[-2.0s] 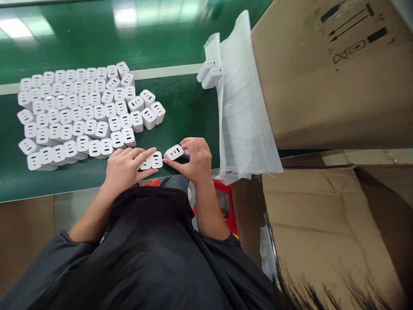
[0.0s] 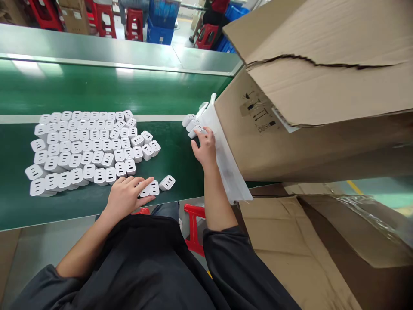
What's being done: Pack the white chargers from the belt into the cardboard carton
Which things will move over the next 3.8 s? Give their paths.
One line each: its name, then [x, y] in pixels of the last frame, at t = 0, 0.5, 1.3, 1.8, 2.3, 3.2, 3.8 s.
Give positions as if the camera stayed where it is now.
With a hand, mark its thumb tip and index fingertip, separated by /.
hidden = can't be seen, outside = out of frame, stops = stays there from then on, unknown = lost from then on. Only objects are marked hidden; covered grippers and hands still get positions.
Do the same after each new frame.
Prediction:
white charger: [167, 183] [164, 187] [165, 188] [161, 186] [148, 183] [9, 157] outside
pair of white chargers: [149, 189] [150, 189] [122, 208] [6, 180] [10, 178] [3, 182] [9, 176]
left hand: [152, 195]/[152, 179] [153, 195]/[151, 179] [125, 216]/[119, 191] [16, 181]/[1, 172] [17, 182]/[10, 167] [1, 188]/[4, 170] [12, 181]/[6, 168]
right hand: [192, 140]/[193, 132] [161, 194]/[160, 173] [159, 194]/[160, 178] [153, 192]/[157, 177] [139, 189]/[143, 174] [9, 166]/[3, 153] [10, 180]/[9, 167]

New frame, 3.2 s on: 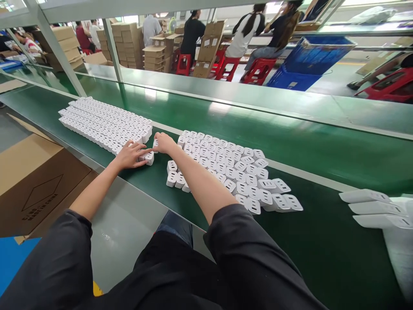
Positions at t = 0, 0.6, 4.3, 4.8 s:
white foam sheet: [401, 254] [401, 254] [401, 254] outside
right hand: [154, 149]/[155, 140] [155, 159]/[155, 150] unknown

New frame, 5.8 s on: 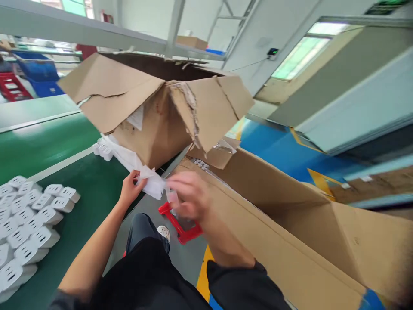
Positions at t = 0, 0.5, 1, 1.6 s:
white foam sheet: [137, 168] [160, 176] [231, 170] [255, 198]
left hand: [145, 179]/[142, 178] [155, 192]/[163, 188] [155, 182]/[160, 180] [156, 183]/[159, 180]

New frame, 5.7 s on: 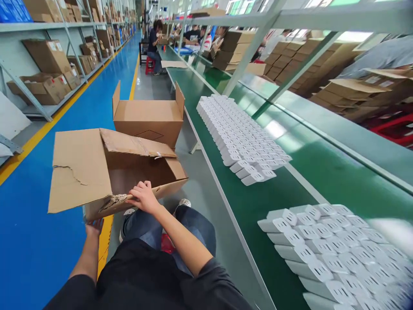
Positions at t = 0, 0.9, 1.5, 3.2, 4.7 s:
torn cardboard carton: [123, 175] [153, 175] [154, 181] [153, 176] [157, 177]
white charger: hidden [140, 187] [140, 187] [142, 192] [168, 241]
left hand: [101, 208]/[107, 206] [126, 203]/[127, 202] [122, 243]/[113, 247] [138, 189]/[140, 190] [160, 221]/[181, 225]
right hand: [124, 200]/[130, 197] [152, 200]/[148, 201] [189, 225]/[195, 231] [141, 186]/[138, 184] [168, 240]/[176, 236]

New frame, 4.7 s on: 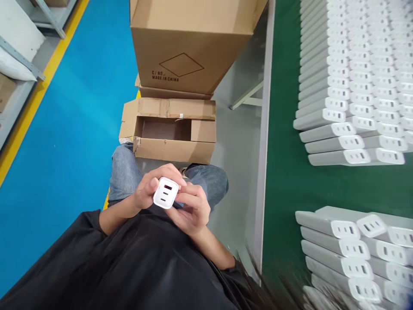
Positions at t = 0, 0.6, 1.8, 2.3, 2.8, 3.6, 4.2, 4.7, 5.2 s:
white charger: [166, 193] [164, 187] [283, 189] [274, 186] [287, 180] [309, 154] [304, 160] [299, 158] hidden
row of white chargers: hidden hidden [389, 138] [389, 138] [389, 138] [389, 138] [387, 154] [378, 156] [400, 149]
left hand: [153, 178]/[182, 188] [145, 167]/[170, 179] [331, 209]/[358, 197] [326, 206]/[353, 195] [333, 201]/[368, 184] [380, 171]/[392, 132] [360, 183]/[399, 141] [355, 182]/[386, 142] [360, 149]/[401, 126]
right hand: [161, 198]/[171, 198] [153, 192]/[161, 191] [193, 183]/[194, 174] [197, 180]/[193, 176] [196, 180]/[192, 176] [200, 181]/[196, 178] [200, 182]/[196, 178] [264, 183]/[264, 175] [394, 156]/outside

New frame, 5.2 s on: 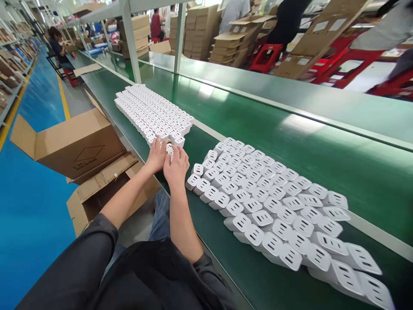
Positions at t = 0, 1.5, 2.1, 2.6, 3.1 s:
row of white chargers: [170, 151] [160, 146] [96, 194] [68, 220] [70, 223]
left hand: [169, 154]/[169, 142] [175, 163]/[168, 144] [87, 197]/[95, 183] [51, 237]/[72, 205] [63, 234]/[80, 211]
right hand: [169, 155]/[171, 145] [165, 150]/[164, 147] [105, 197]/[105, 177] [71, 222]/[74, 190] [67, 224]/[63, 204]

